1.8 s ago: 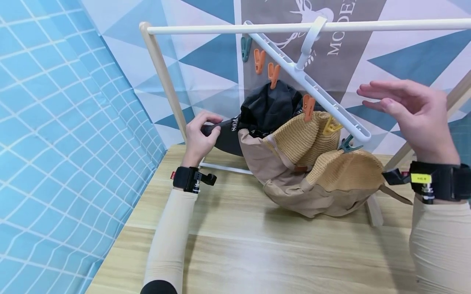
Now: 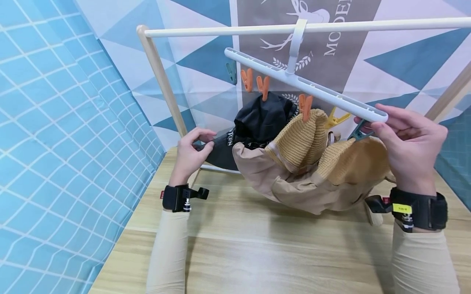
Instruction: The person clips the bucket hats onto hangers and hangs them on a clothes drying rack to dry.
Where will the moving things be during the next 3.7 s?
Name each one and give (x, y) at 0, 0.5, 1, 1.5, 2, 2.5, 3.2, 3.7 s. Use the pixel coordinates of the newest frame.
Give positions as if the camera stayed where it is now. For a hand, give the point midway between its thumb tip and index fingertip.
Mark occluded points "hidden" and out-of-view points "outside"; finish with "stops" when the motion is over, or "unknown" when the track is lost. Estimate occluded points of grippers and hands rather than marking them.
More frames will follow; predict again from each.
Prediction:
white clip hanger with colored pegs and tan bucket hats: (291, 79) (282, 79) (276, 81) (283, 81) stops
black cap with white lettering: (255, 125) (253, 135) (252, 140) (257, 141) (258, 140) (254, 140) stops
left hand: (209, 138) (218, 152) (221, 161) (232, 165) (231, 162) (222, 159) (219, 162) (220, 166)
right hand: (375, 111) (370, 92) (355, 81) (363, 81) (365, 86) (373, 94) (457, 117) (420, 127)

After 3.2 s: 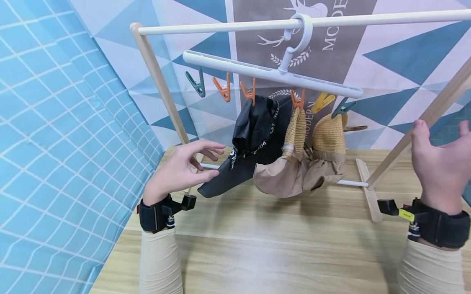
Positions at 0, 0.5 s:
right hand: (457, 112) (420, 123)

